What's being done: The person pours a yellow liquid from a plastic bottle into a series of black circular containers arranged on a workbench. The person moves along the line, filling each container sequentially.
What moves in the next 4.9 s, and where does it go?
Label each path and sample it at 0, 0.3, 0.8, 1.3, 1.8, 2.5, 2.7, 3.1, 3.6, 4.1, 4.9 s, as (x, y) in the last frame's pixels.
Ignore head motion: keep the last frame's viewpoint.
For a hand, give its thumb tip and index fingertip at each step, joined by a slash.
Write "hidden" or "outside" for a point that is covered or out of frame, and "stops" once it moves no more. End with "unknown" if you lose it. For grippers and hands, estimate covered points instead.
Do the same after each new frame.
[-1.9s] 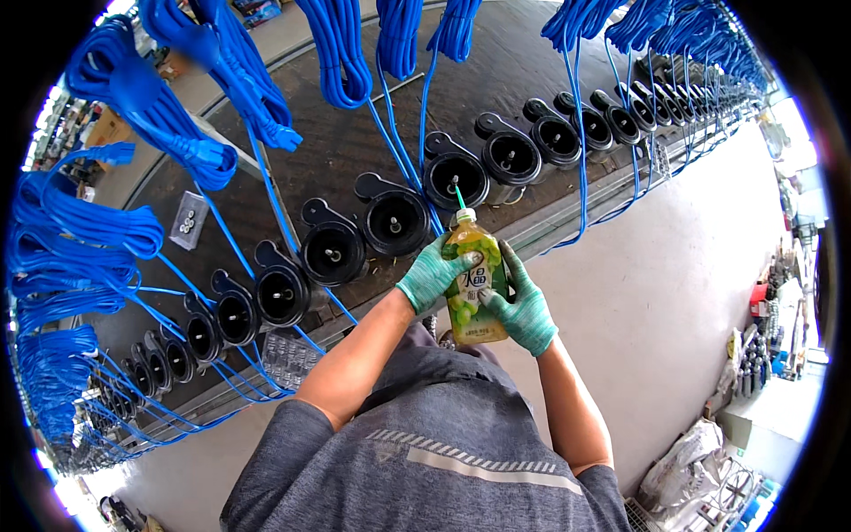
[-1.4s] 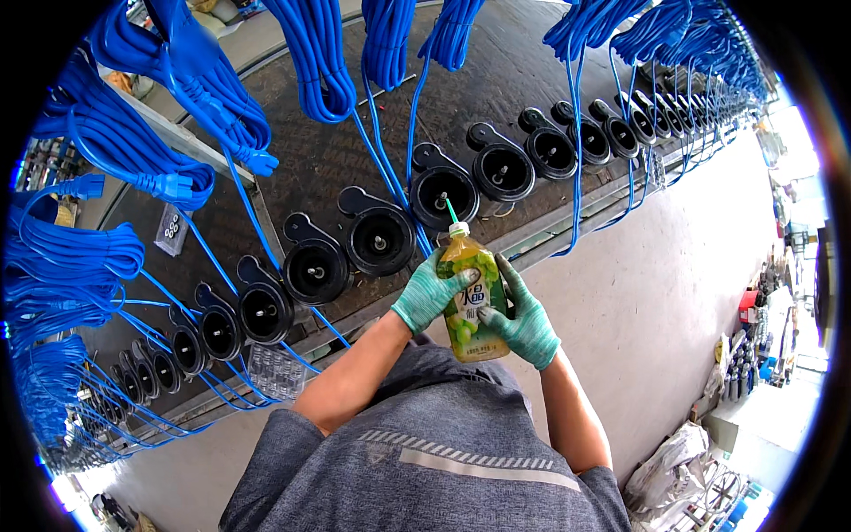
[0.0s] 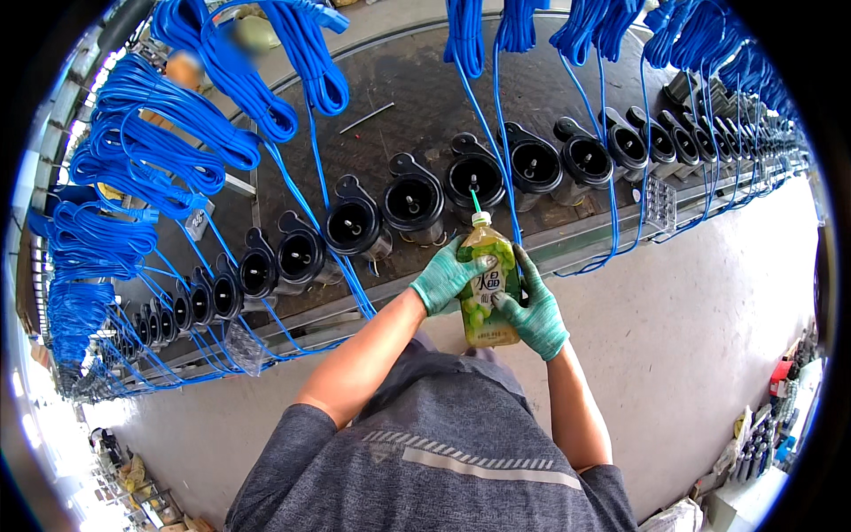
green-labeled plastic bottle with nozzle: (487, 283) (496, 276) (511, 270) (547, 264) (570, 254) (604, 246) (609, 246) (641, 230) (643, 225) (666, 220) (680, 219)
left hand: (493, 260)/(492, 237) (497, 247)/(498, 233) (514, 254)/(505, 228) (553, 241)/(548, 230) (572, 232)/(563, 214) (605, 222)/(599, 212) (612, 224)/(602, 209) (645, 209)/(636, 197) (647, 203)/(637, 195) (672, 203)/(661, 192) (685, 204)/(671, 190)
right hand: (499, 299)/(517, 244) (510, 285)/(521, 234) (523, 291)/(539, 235) (560, 277)/(577, 230) (583, 268)/(594, 219) (619, 256)/(622, 213) (624, 256)/(627, 213) (653, 240)/(656, 204) (657, 234)/(656, 196) (678, 230)/(682, 200) (693, 226)/(694, 199)

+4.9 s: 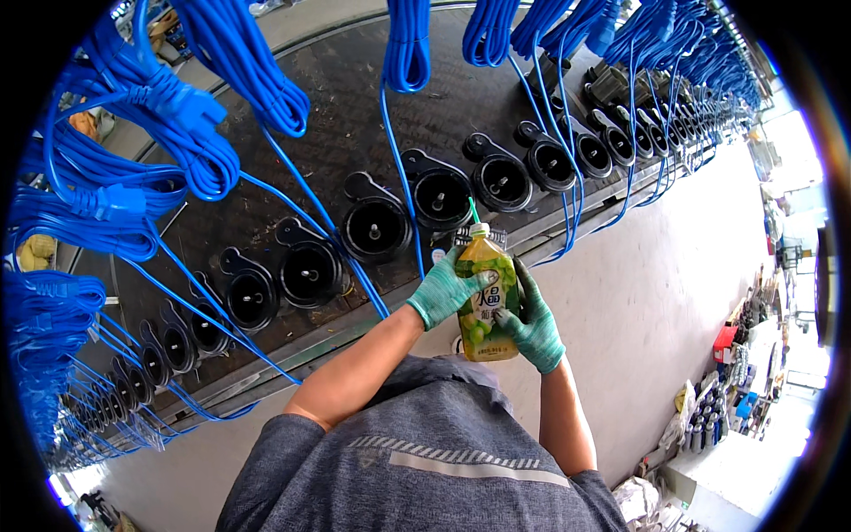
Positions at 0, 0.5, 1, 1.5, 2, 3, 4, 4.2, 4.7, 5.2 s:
green-labeled plastic bottle with nozzle: (485, 298) (524, 275) (542, 265) (566, 251) (577, 252) (611, 230) (634, 214) (643, 210) (650, 204) (658, 202)
left hand: (494, 276)/(485, 249) (523, 249)/(515, 236) (548, 243)/(530, 222) (571, 228)/(561, 216) (582, 234)/(569, 215) (615, 210)/(600, 197) (636, 197)/(624, 185) (646, 196)/(632, 180) (648, 188)/(639, 180) (662, 189)/(648, 177)
right hand: (499, 312)/(517, 260) (543, 284)/(545, 235) (558, 277)/(562, 227) (582, 259)/(584, 217) (593, 265)/(598, 223) (626, 238)/(624, 203) (647, 221)/(641, 190) (654, 220)/(651, 189) (663, 207)/(658, 183) (670, 209)/(668, 186)

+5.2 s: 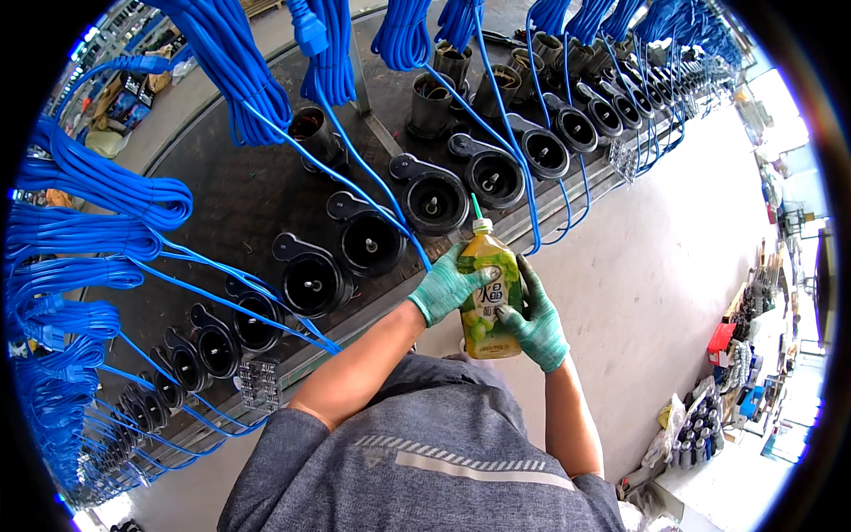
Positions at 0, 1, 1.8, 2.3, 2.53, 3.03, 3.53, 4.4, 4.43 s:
green-labeled plastic bottle with nozzle: (488, 294) (551, 258) (573, 232) (592, 211) (594, 208) (615, 194) (625, 186) (642, 173) (642, 173)
left hand: (496, 271)/(488, 245) (554, 233)/(543, 214) (575, 210)/(562, 195) (594, 191)/(585, 182) (594, 186)/(585, 180) (619, 178)/(601, 165) (624, 167)/(614, 161) (641, 157)/(632, 152) (641, 157)/(632, 153)
right hand: (500, 310)/(519, 257) (566, 267)/(568, 221) (591, 240)/(588, 199) (608, 215)/(607, 183) (609, 211)/(607, 179) (629, 203)/(626, 171) (637, 189)/(629, 162) (655, 176)/(647, 154) (655, 176)/(647, 155)

